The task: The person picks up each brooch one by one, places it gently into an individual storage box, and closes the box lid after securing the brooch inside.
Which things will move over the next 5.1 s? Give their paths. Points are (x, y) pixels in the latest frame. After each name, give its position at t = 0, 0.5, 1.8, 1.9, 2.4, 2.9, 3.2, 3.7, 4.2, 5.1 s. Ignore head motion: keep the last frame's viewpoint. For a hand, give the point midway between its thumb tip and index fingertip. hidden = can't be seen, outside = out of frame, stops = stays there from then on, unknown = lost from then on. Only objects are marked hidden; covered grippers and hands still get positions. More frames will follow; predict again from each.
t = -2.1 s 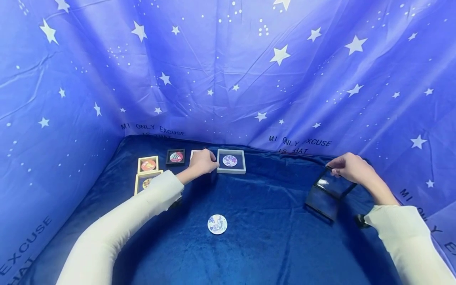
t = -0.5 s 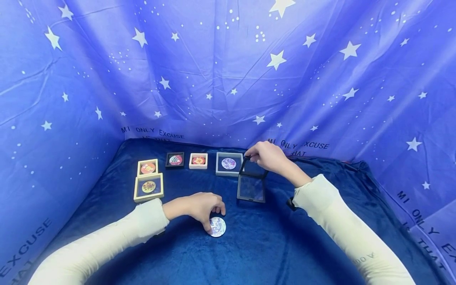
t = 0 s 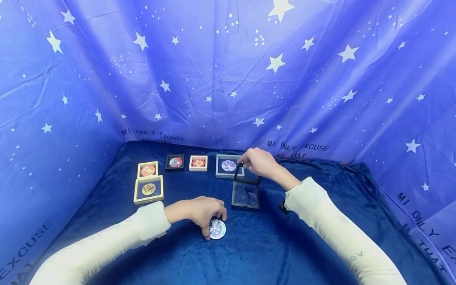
round blue-and-white brooch: (217, 229) (217, 228) (224, 212) (227, 208) (238, 195) (242, 195) (242, 198) stops
black hinged display box with clear lid: (246, 187) (245, 189) (242, 192) (243, 192) stops
left hand: (223, 232) (222, 233) (230, 215) (233, 211) (245, 197) (248, 197) (248, 200) (248, 201) (248, 200) (250, 193)
right hand: (247, 164) (245, 167) (239, 170) (239, 171) (239, 170) (239, 171) (239, 171) (239, 172) (239, 172) (241, 168)

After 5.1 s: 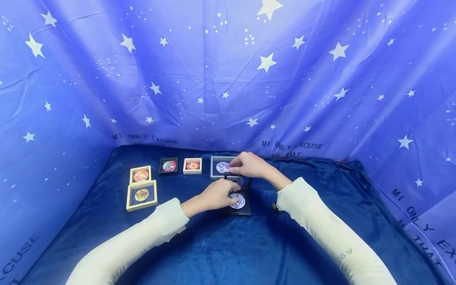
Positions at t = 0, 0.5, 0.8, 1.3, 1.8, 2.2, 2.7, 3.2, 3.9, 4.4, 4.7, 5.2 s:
left hand: (245, 195) (233, 169) (230, 174) (231, 177) (232, 178) (232, 179) (233, 182) (234, 185) (234, 189) (234, 194) (234, 197) (234, 200)
right hand: (235, 170) (253, 169) (256, 173) (255, 178) (254, 178) (254, 179) (253, 182) (253, 186) (253, 191) (252, 195) (251, 198) (251, 205)

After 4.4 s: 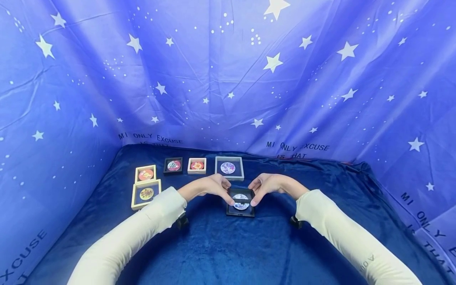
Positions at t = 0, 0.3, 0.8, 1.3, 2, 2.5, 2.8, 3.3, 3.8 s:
round blue-and-white brooch: (241, 202) (241, 202) (241, 202) (241, 202) (241, 202) (241, 202) (241, 202) (220, 198) (192, 190)
black hinged display box with clear lid: (241, 202) (241, 202) (241, 202) (241, 202) (240, 202) (241, 203) (240, 203) (221, 199) (193, 191)
left hand: (238, 195) (239, 198) (238, 201) (238, 203) (238, 204) (238, 204) (240, 204) (220, 200) (193, 192)
right hand: (256, 196) (255, 199) (255, 206) (255, 205) (254, 205) (255, 206) (254, 205) (256, 195) (263, 184)

